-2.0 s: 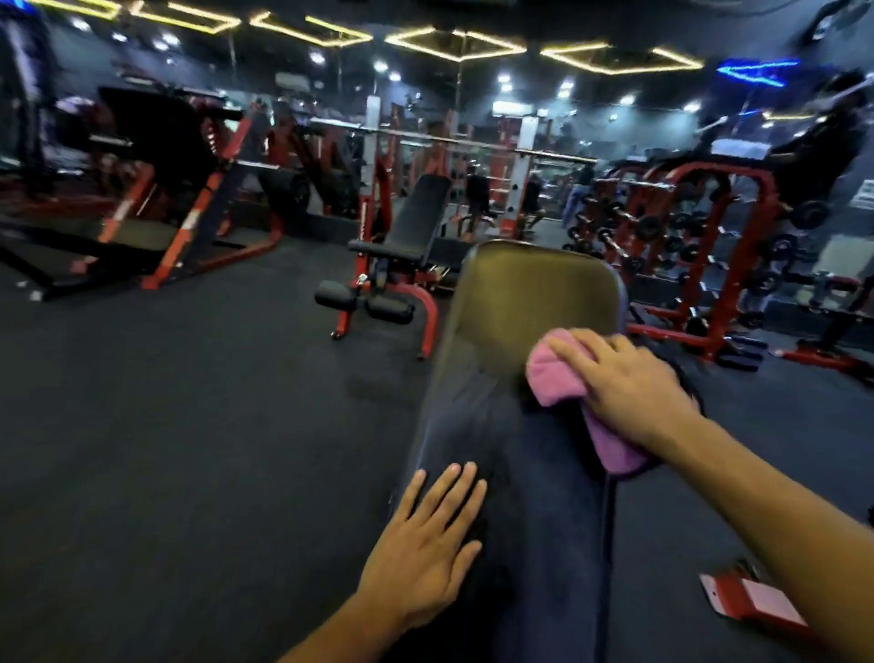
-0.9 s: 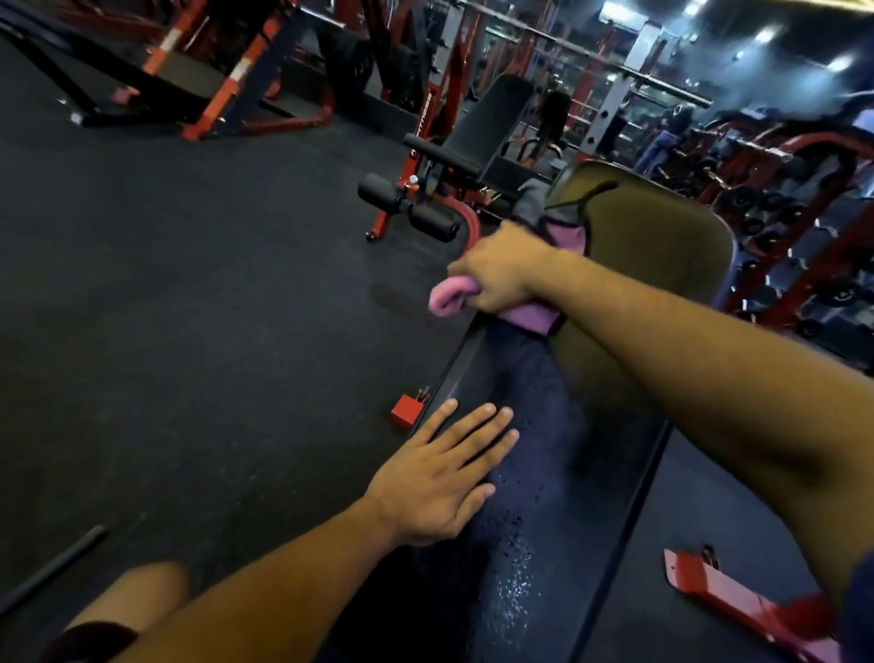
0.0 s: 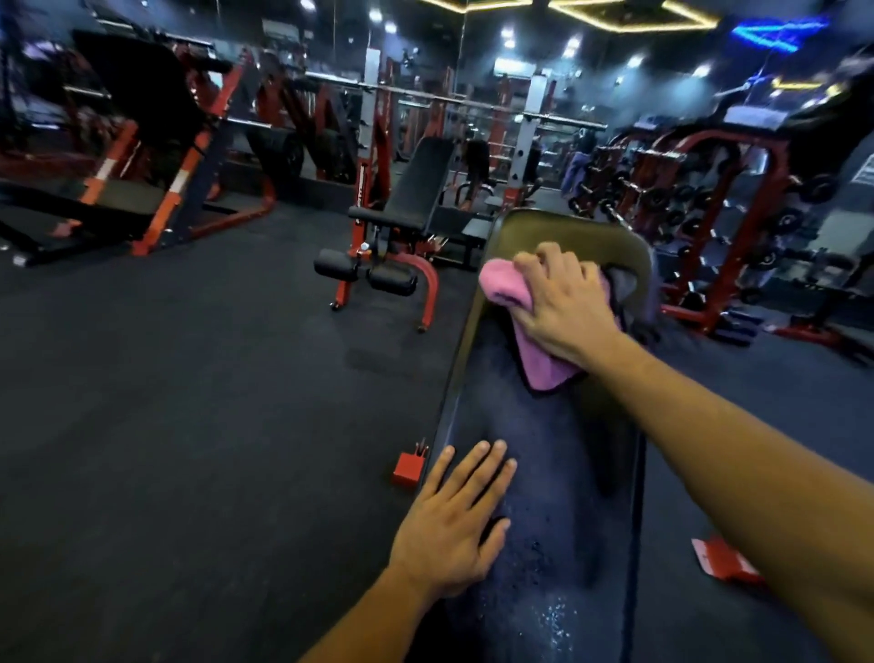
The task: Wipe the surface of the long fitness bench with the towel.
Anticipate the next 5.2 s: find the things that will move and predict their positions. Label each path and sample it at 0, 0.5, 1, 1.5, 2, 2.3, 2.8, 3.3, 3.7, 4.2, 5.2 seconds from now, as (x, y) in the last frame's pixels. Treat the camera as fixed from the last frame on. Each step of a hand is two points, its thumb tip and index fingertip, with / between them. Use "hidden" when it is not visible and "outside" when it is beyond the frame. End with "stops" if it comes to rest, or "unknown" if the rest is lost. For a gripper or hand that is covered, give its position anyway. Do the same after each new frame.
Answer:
pink and grey towel: (549, 321) (543, 419) (517, 406) (519, 415) (585, 456) (615, 600) (619, 441) (609, 441) (597, 526) (647, 601) (653, 477)
left hand: (503, 519)/(506, 459) (497, 522)/(506, 473) (494, 518)/(505, 466) (493, 518)/(505, 468) (496, 515)/(505, 467) (528, 562)/(532, 503) (521, 554)/(523, 497) (510, 544)/(504, 484) (512, 543)/(508, 484) (558, 502)/(553, 446) (552, 501)/(551, 445)
right hand: (509, 312)/(523, 272) (527, 436)/(501, 387) (509, 421)/(481, 380) (511, 439)/(478, 387) (602, 461)/(591, 409) (615, 594)/(626, 531) (600, 460)/(602, 401) (598, 442)/(599, 389) (582, 533)/(579, 470) (653, 564)/(647, 548) (646, 450)/(652, 440)

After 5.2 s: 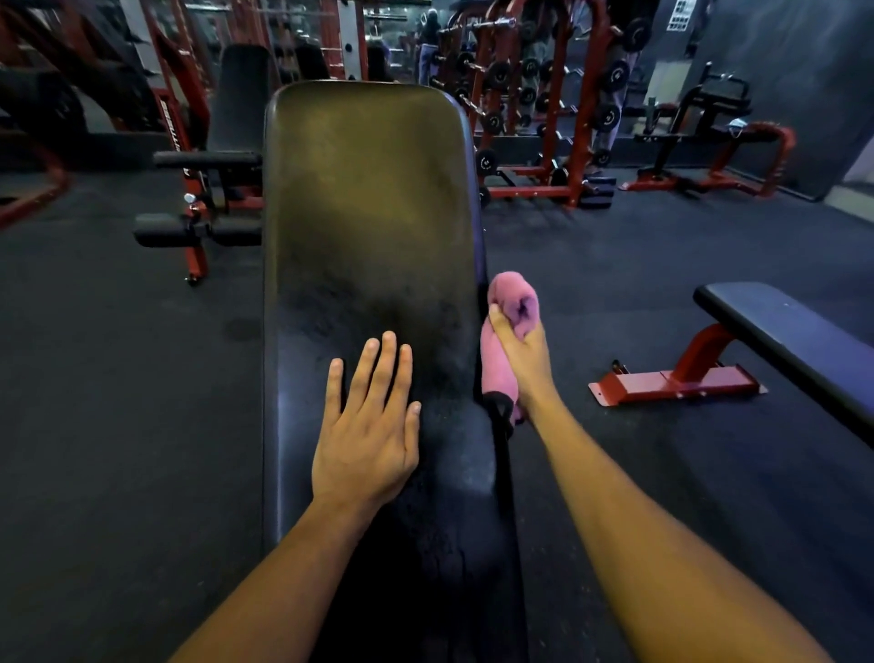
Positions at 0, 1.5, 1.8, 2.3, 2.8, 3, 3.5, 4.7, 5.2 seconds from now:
pink and grey towel: (505, 344) (382, 371) (308, 367) (297, 365) (293, 306) (282, 431) (280, 419) (540, 472) (490, 473)
left hand: (408, 403)/(394, 348) (377, 545)/(362, 484) (377, 543)/(362, 481) (383, 554)/(370, 488) (376, 548)/(366, 483) (369, 549)/(366, 485) (371, 549)/(368, 485) (366, 552)/(366, 487) (348, 541)/(332, 480)
right hand: (492, 321)/(499, 309) (379, 399)/(323, 363) (300, 411)/(247, 371) (292, 394)/(242, 372) (242, 396)/(255, 355) (253, 511)/(260, 458) (248, 511)/(258, 455) (560, 450)/(566, 428) (504, 449)/(506, 392)

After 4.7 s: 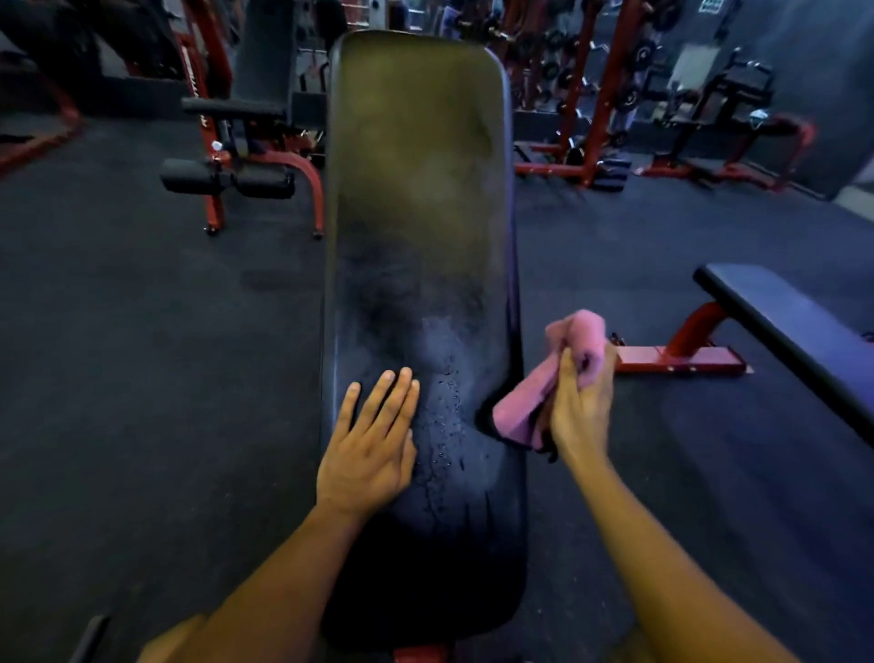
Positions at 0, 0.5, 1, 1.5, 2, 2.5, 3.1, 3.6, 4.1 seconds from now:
pink and grey towel: (549, 377) (510, 370) (473, 408) (483, 331) (483, 459) (547, 464) (525, 336) (517, 391) (525, 450)
left hand: (403, 431)/(405, 380) (390, 418)/(379, 371) (389, 420)/(378, 371) (391, 421)/(380, 373) (392, 423)/(381, 372) (438, 398)/(433, 350) (445, 399)/(443, 352) stops
right hand: (568, 357)/(573, 345) (524, 351)/(529, 305) (459, 406)/(461, 363) (472, 325)/(472, 285) (463, 470)/(460, 418) (536, 437)/(548, 410) (513, 309)/(527, 312) (523, 348)/(533, 348) (525, 399)/(530, 405)

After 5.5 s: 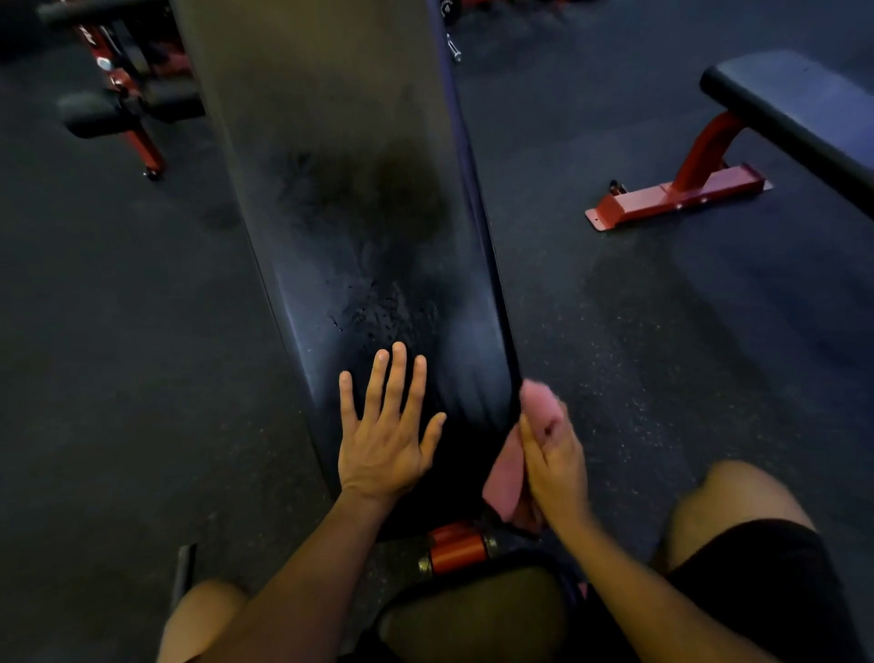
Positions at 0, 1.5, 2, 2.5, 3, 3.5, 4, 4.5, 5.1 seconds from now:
pink and grey towel: (523, 448) (475, 312) (253, 189) (250, 213) (276, 280) (306, 345) (328, 438) (331, 451) (389, 228)
left hand: (436, 411)/(411, 357) (400, 418)/(373, 369) (412, 431)/(380, 378) (401, 428)/(378, 379) (403, 430)/(381, 381) (442, 504)/(416, 449) (458, 520)/(433, 470) (458, 523)/(434, 475) (419, 461)/(378, 420)
right hand: (520, 422)/(528, 400) (464, 288)/(448, 240) (242, 255)/(229, 242) (243, 294)/(232, 259) (254, 337)/(245, 305) (291, 422)/(277, 395) (321, 508)/(315, 468) (339, 516)/(320, 505) (355, 269)/(331, 203)

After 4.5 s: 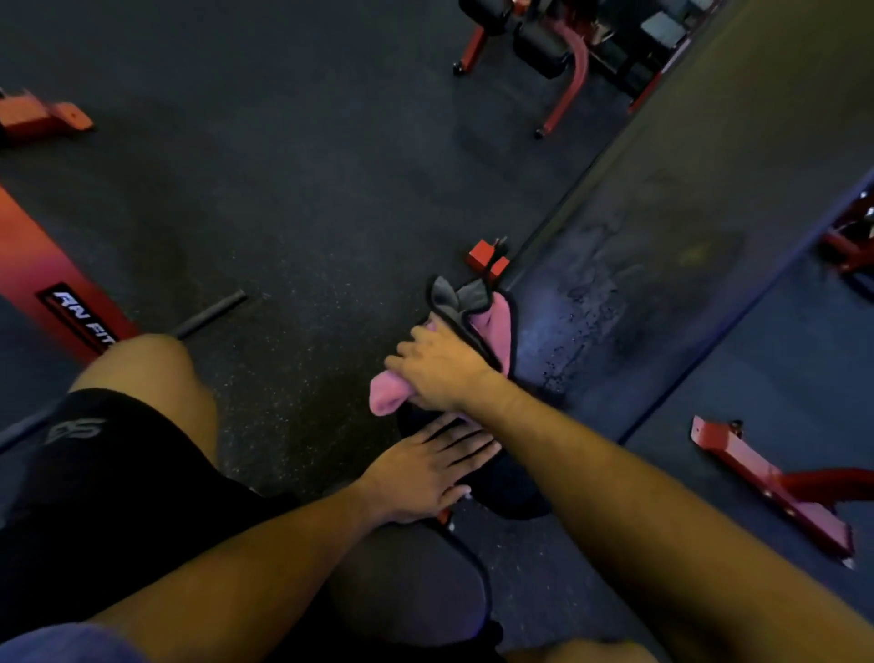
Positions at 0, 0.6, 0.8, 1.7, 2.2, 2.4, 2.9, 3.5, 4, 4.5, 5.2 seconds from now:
pink and grey towel: (453, 349) (668, 274) (558, 284) (652, 267) (624, 466) (619, 415) (583, 471) (610, 444) (532, 565) (552, 421) (492, 479)
left hand: (466, 486)/(490, 440) (491, 421)/(500, 368) (488, 419)/(498, 368) (490, 423)/(503, 370) (551, 352)/(579, 308) (567, 337)/(599, 300) (564, 337)/(598, 301) (561, 341)/(592, 307) (538, 343)/(593, 324) (571, 338)/(620, 339) (567, 335)/(618, 338)
right hand: (414, 390)/(406, 369) (615, 271)/(652, 219) (518, 309)/(525, 251) (598, 285)/(606, 227) (612, 476)/(649, 420) (600, 394)/(638, 366) (576, 459)/(595, 413) (594, 423)/(614, 391) (586, 572)/(580, 587) (575, 412)/(605, 444) (522, 487)/(528, 516)

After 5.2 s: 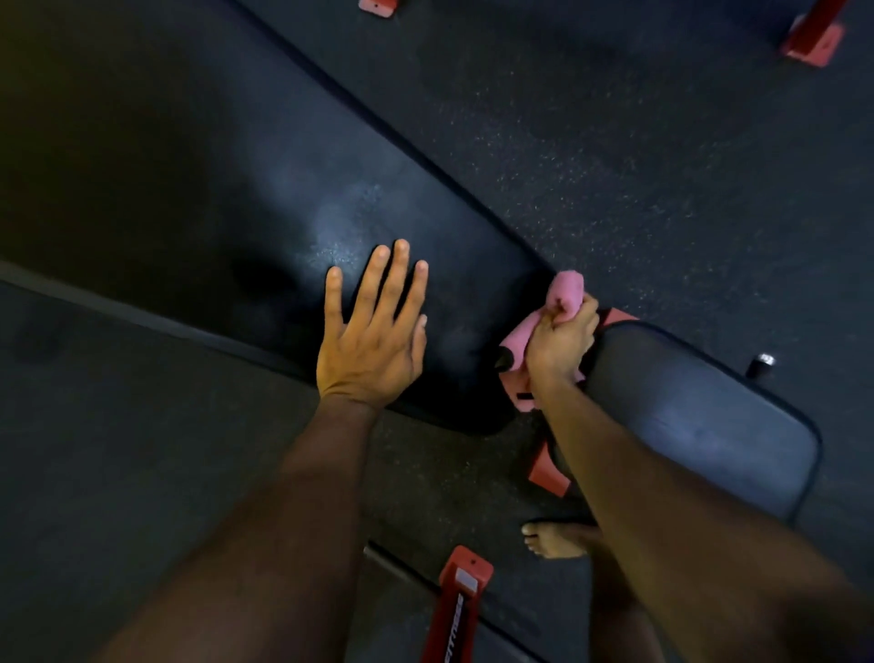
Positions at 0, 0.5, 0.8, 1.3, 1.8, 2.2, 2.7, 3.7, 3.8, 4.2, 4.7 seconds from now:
pink and grey towel: (544, 339) (399, 380) (467, 400) (476, 422) (511, 395) (552, 322) (543, 351) (535, 254) (549, 251) (460, 429) (486, 431)
left hand: (414, 313)/(408, 256) (359, 275)/(358, 209) stops
right hand: (549, 313)/(569, 300) (374, 376)/(400, 321) (455, 378)/(502, 362) (449, 425)/(488, 384) (515, 371)/(544, 362) (552, 297)/(573, 282) (553, 325)/(566, 317) (531, 226)/(533, 215) (550, 232)/(558, 214) (502, 425)/(486, 425) (506, 410)/(497, 418)

